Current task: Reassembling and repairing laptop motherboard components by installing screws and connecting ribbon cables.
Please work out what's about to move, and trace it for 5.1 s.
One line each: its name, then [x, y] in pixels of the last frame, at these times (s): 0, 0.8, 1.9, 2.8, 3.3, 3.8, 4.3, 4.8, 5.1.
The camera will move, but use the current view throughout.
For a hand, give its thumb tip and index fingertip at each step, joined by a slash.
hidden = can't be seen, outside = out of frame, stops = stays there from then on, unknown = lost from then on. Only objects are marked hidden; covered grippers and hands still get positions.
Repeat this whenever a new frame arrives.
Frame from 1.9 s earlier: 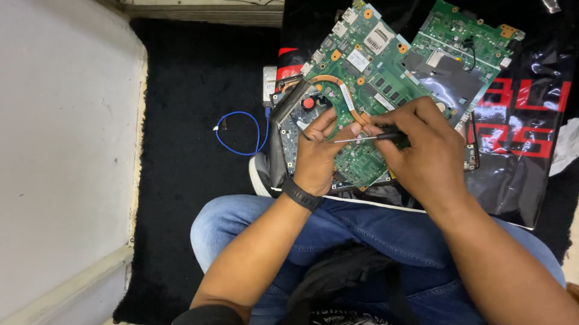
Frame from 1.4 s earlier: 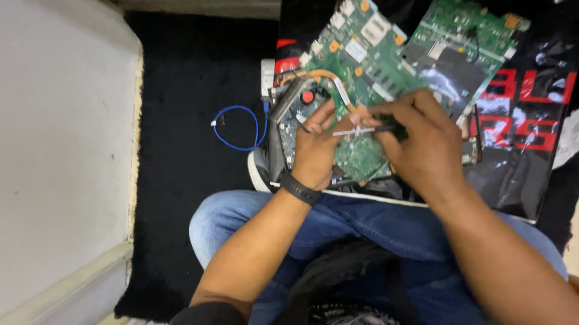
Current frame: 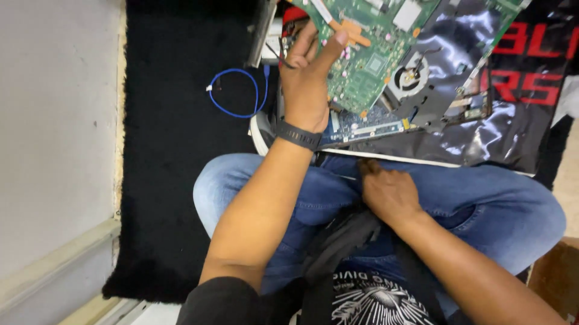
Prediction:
green laptop motherboard with card reader: [371, 20] outside [363, 24] [392, 38] [394, 39] [381, 28] [389, 41] [399, 45] [410, 37]
copper heat pipe heatsink: [322, 11] outside [328, 16] [364, 34] [364, 34] [348, 21] [358, 30] [369, 37] [383, 33]
black-handled precision screwdriver: hidden hidden hidden [422, 73] [410, 75] [527, 7] [496, 17] [452, 60] [422, 89]
left hand: [341, 40]/[326, 13] [337, 29]/[316, 5] [347, 49]/[326, 26] [378, 59]/[351, 48] [381, 60]/[362, 46] [369, 46]/[340, 38] [376, 59]/[345, 46] [386, 63]/[355, 50] [394, 67]/[391, 56]
right hand: [373, 181]/[363, 164] [359, 162]/[358, 173] [415, 157]/[405, 147] [425, 71]/[413, 63] [411, 74]/[412, 67] [503, 18]/[497, 10] [477, 20]/[478, 6] [476, 31]/[475, 16] [395, 87]/[407, 52]

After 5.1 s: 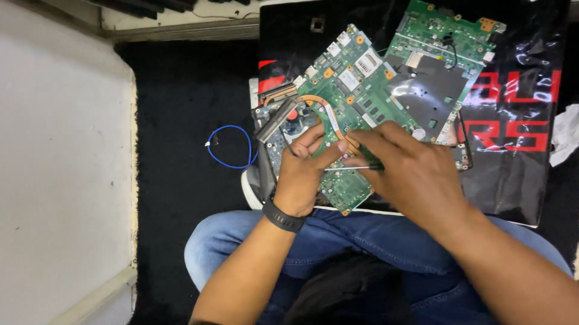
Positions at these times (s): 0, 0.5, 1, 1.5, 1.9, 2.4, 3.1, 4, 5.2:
green laptop motherboard with card reader: [358, 116] [361, 109] [359, 107] [362, 108] [359, 107] [362, 108] [360, 107] [351, 111] [327, 103]
copper heat pipe heatsink: [330, 116] [334, 111] [341, 106] [395, 67] [431, 57] [341, 105] [332, 109] [319, 116] [295, 102]
black-handled precision screwdriver: [373, 167] [378, 164] [395, 154] [475, 125] [507, 124] [398, 158] [387, 168] [379, 172] [472, 99]
left hand: [346, 144]/[343, 132] [337, 149]/[327, 117] [342, 160]/[338, 114] [334, 159]/[323, 115] [333, 161]/[317, 114] [340, 161]/[338, 116] [333, 157]/[321, 125] [339, 146]/[340, 135] [316, 133]/[294, 117]
right hand: [348, 165]/[352, 134] [358, 155]/[354, 124] [372, 150]/[364, 119] [420, 146]/[406, 110] [480, 154]/[425, 120] [370, 152]/[365, 116] [359, 148]/[359, 119] [351, 153]/[348, 129] [442, 106]/[449, 88]

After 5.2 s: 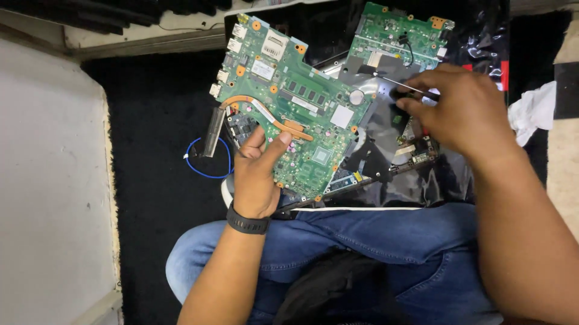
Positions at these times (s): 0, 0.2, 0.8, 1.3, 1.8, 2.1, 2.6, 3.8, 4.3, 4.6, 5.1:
green laptop motherboard with card reader: [294, 108] [299, 110] [325, 118] [332, 121] [330, 119] [332, 122] [337, 128] [317, 135] [289, 126] [287, 126] [300, 128]
copper heat pipe heatsink: [262, 109] [268, 111] [296, 119] [314, 125] [310, 127] [321, 133] [320, 138] [292, 149] [259, 143] [260, 143] [269, 143]
black-handled precision screwdriver: [428, 95] [420, 92] [388, 118] [356, 144] [352, 146] [378, 144] [390, 156] [381, 147] [356, 191] [355, 188] [361, 169]
left hand: [285, 138]/[265, 124] [292, 139]/[287, 122] [311, 149]/[300, 129] [324, 159]/[309, 137] [323, 159]/[308, 136] [303, 187]/[320, 158] [243, 180]/[323, 157] [317, 162]/[278, 184] [291, 153]/[259, 185] [291, 152]/[263, 186] [300, 151]/[266, 185]
right hand: [402, 103]/[406, 86] [397, 100]/[399, 84] [363, 122]/[366, 118] [337, 143]/[331, 132] [329, 145]/[328, 132] [342, 142]/[342, 129] [346, 148]/[346, 133] [359, 124]/[361, 121] [328, 168]/[322, 167] [325, 167]/[321, 164] [328, 157]/[326, 151]

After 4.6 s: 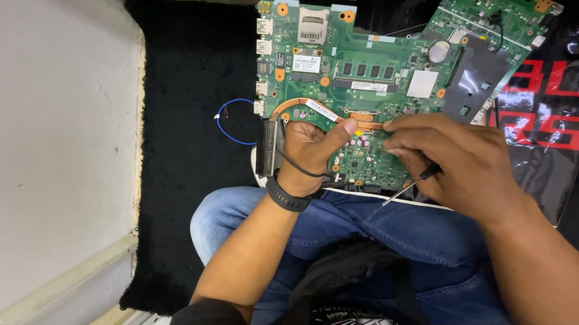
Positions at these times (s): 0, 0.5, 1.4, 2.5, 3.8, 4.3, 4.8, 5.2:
green laptop motherboard with card reader: [353, 96] [366, 100] [385, 110] [392, 105] [383, 103] [382, 105] [386, 110] [394, 109]
copper heat pipe heatsink: [320, 109] [330, 111] [353, 119] [367, 119] [359, 111] stops
black-handled precision screwdriver: [424, 175] [434, 156] [416, 154] [419, 144] [407, 143] [425, 139] [505, 91] [510, 94]
left hand: [351, 125]/[311, 157] [360, 125]/[315, 156] [380, 137]/[333, 159] [381, 143]/[340, 158] [371, 128]/[344, 146] [372, 127]/[341, 142] [371, 125]/[331, 156] [377, 125]/[334, 155]
right hand: [392, 147]/[388, 143] [397, 137]/[395, 129] [391, 130]/[388, 131] [391, 132]/[390, 127] [391, 121]/[382, 115] [400, 127]/[389, 112] [515, 97]/[507, 86] [562, 88]/[571, 65]

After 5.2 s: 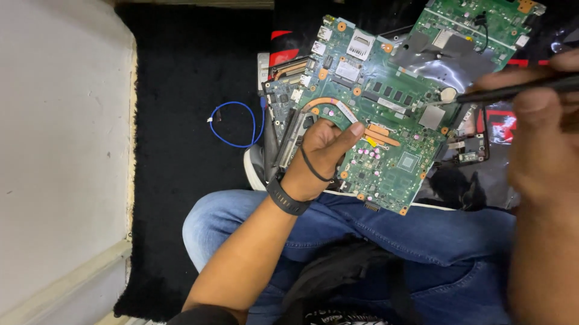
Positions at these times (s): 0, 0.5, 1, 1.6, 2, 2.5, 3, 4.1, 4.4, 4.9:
green laptop motherboard with card reader: [380, 110] [384, 112] [385, 114] [387, 115] [388, 115] [387, 116] [386, 115] [393, 122] [397, 126] [397, 125]
copper heat pipe heatsink: [346, 111] [351, 113] [352, 115] [353, 116] [354, 117] [353, 117] [352, 116] [361, 122] [367, 125] [366, 125]
black-handled precision screwdriver: [493, 94] [478, 111] [470, 114] [465, 115] [462, 118] [459, 121] [448, 125] [444, 130] stops
left hand: [364, 126]/[323, 157] [367, 130]/[325, 160] [369, 130]/[328, 161] [369, 131]/[328, 160] [371, 132]/[328, 160] [370, 133]/[328, 161] [369, 131]/[329, 161] [379, 137]/[335, 165] stops
right hand: [541, 88]/[550, 65] [488, 107]/[510, 80] [478, 114]/[509, 89] [471, 117]/[504, 91] [469, 122]/[499, 96] [466, 124]/[495, 98] [442, 134]/[473, 107] [482, 144]/[481, 99] [453, 135]/[480, 109] [459, 138]/[471, 107]

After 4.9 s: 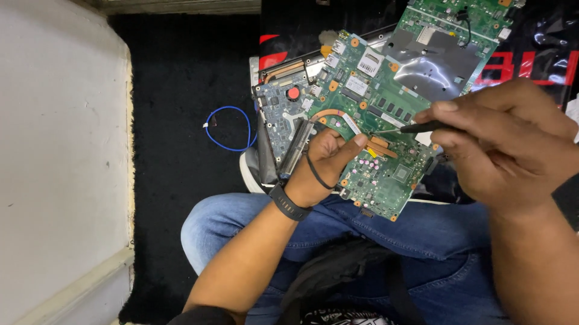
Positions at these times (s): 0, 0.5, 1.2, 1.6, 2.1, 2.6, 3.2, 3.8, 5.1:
green laptop motherboard with card reader: [381, 122] [380, 122] [380, 122] [379, 121] [377, 118] [349, 102] [330, 93] [334, 96] hidden
copper heat pipe heatsink: [351, 124] [350, 123] [350, 123] [349, 123] [346, 120] [314, 107] [297, 105] [301, 107] hidden
black-handled precision screwdriver: [423, 127] [422, 126] [420, 130] [419, 130] [423, 129] [409, 135] [393, 141] [396, 140] [471, 151]
left hand: [366, 138]/[326, 162] [364, 138]/[326, 163] [366, 138]/[327, 165] [365, 137]/[325, 163] [361, 135]/[324, 159] [333, 122]/[299, 150] [319, 118]/[292, 156] [322, 122]/[295, 161] unknown
right hand: [437, 132]/[447, 101] [441, 127]/[445, 109] [424, 137]/[438, 114] [413, 134]/[436, 117] [403, 142]/[435, 122] [553, 121]/[542, 150] [368, 133]/[367, 120] [367, 131]/[370, 118] [430, 128]/[426, 132]

